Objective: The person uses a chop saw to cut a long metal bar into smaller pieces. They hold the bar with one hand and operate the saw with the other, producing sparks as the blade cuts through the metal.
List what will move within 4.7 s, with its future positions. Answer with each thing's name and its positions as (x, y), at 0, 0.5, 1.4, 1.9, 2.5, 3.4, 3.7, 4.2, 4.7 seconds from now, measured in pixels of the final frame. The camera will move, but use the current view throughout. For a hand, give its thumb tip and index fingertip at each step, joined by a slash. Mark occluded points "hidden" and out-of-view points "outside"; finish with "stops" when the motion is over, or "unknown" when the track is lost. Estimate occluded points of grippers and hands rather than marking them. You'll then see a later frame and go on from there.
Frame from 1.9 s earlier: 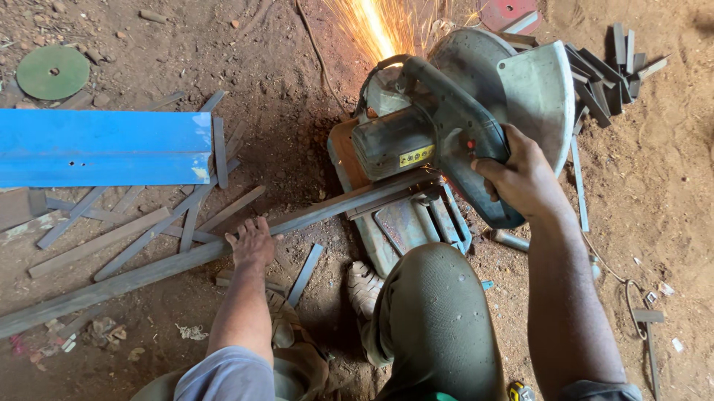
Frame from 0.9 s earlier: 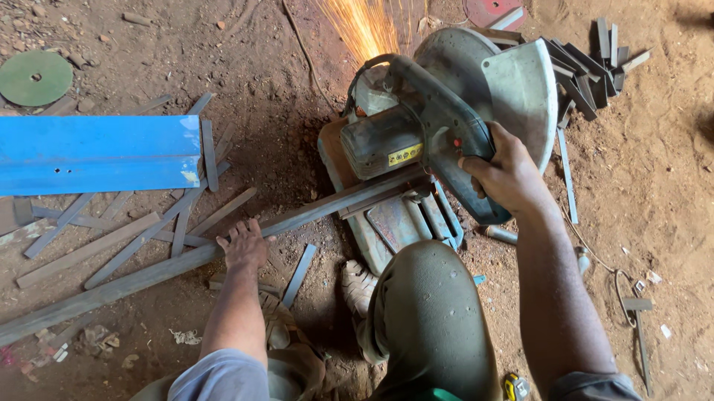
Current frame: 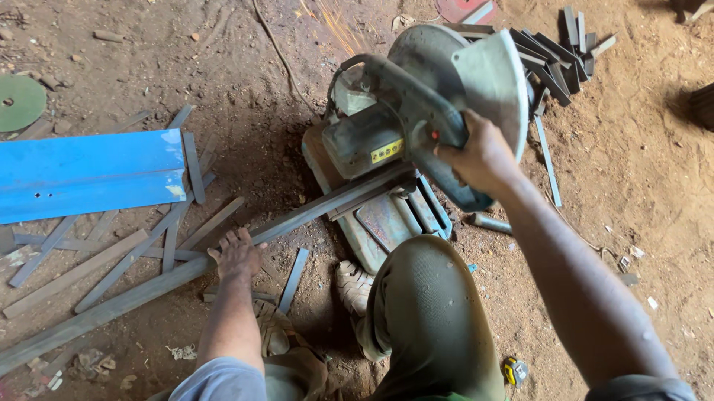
grey-green chop saw: (415, 130) (414, 131) (415, 129) (414, 129) (411, 107) (415, 133) stops
right hand: (438, 152)/(446, 129) (437, 153)/(443, 128) (437, 153)/(444, 127) (435, 154)/(441, 132) (429, 111)/(433, 93) (435, 157)/(439, 128) (436, 159)/(439, 132) stops

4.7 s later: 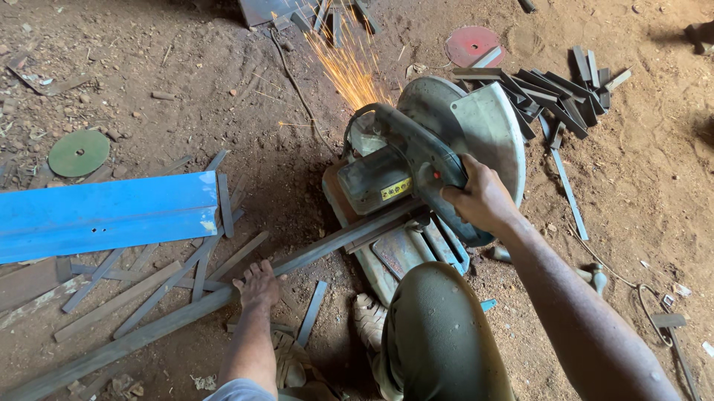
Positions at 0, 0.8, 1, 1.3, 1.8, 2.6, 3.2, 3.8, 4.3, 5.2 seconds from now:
grey-green chop saw: (421, 169) (415, 142) (420, 153) (421, 170) (419, 171) (412, 106) (413, 100) (412, 102) (421, 124) (428, 161)
long grey metal bar: (221, 297) (225, 294) (226, 295) (224, 294) (219, 295) (239, 282) (274, 275) (273, 272) stops
left hand: (283, 274)/(264, 261) (279, 278)/(263, 270) (278, 278)/(263, 268) (279, 277)/(262, 263) (282, 275)/(262, 265) (278, 273)/(259, 264) (220, 326)/(188, 323) (284, 273)/(258, 279) (285, 272)/(260, 271) (290, 273)/(267, 256)
right hand: (443, 192)/(447, 169) (431, 141)/(434, 130) (439, 161)/(440, 142) (443, 191)/(446, 167) (443, 192)/(447, 171) (404, 55)/(420, 49) (382, 31)/(393, 41) (385, 34)/(401, 39) (415, 87)/(430, 66) (436, 172)/(445, 144)

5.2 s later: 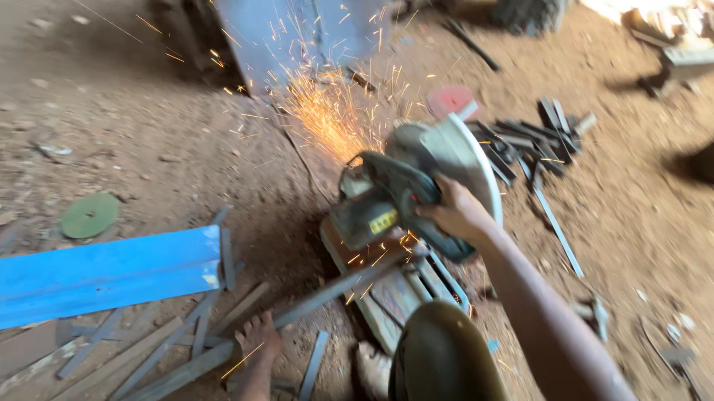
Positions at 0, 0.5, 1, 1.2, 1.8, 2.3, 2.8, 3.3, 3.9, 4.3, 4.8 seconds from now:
grey-green chop saw: (409, 203) (398, 187) (400, 177) (398, 179) (404, 197) (404, 202) (403, 193) (406, 205) (404, 192) (407, 207) (407, 199)
long grey metal bar: (268, 326) (261, 328) (267, 325) (258, 332) (253, 331) (258, 329) stops
right hand: (418, 212)/(424, 187) (411, 186)/(415, 167) (397, 152)/(400, 147) (397, 161)/(401, 151) (419, 198)/(419, 176) (421, 210)/(422, 188) (416, 194)/(417, 177) (423, 211)/(423, 188) (416, 189)/(415, 175) (423, 215)/(423, 193) (417, 197)/(418, 174)

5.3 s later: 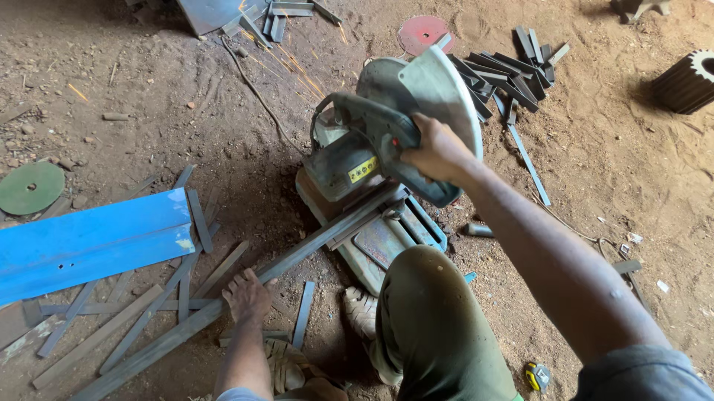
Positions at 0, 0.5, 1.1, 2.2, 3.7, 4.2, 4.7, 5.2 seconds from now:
right hand: (401, 159)/(401, 135) (400, 158)/(401, 135) (402, 147)/(400, 125) (393, 134)/(399, 113) (398, 161)/(408, 146) (402, 164)/(407, 141) stops

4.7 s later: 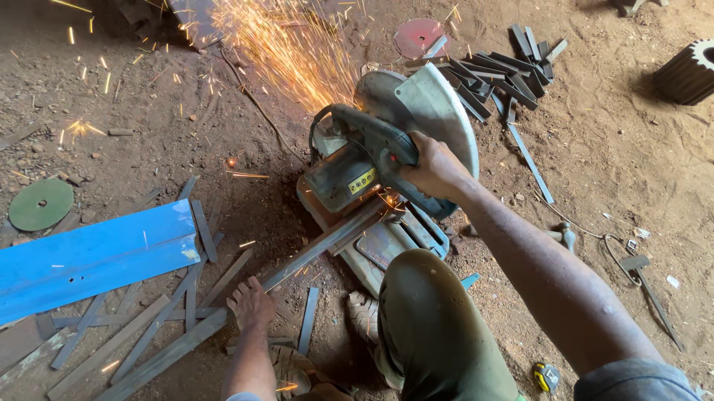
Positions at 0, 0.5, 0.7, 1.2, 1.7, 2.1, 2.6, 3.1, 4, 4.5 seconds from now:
long grey metal bar: (251, 295) (253, 294) (253, 294) (251, 294) (252, 296) (252, 295) (240, 301) (240, 303) (246, 298) (236, 307)
right hand: (398, 170)/(400, 146) (399, 170)/(403, 146) (397, 167)/(398, 144) (393, 147)/(397, 133) (396, 173)/(401, 156) (398, 174)/(400, 157) (397, 176)/(399, 159) (395, 176)/(398, 155) (395, 169)/(397, 152) (397, 168)/(399, 151)

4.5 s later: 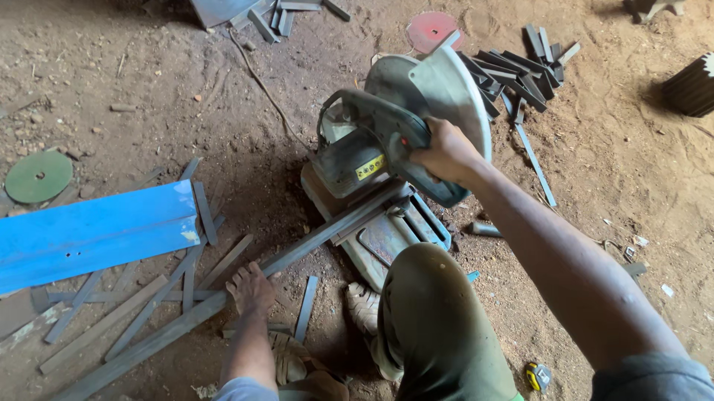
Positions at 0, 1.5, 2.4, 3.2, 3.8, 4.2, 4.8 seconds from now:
grey-green chop saw: (395, 147) (395, 147) (397, 150) (395, 156) (394, 139) (387, 111) (383, 107)
right hand: (412, 158)/(414, 141) (404, 156)/(409, 139) (404, 163)/(412, 144) (408, 172)/(415, 151) (405, 139)/(418, 117) (384, 67)/(392, 52) (374, 55)/(378, 28)

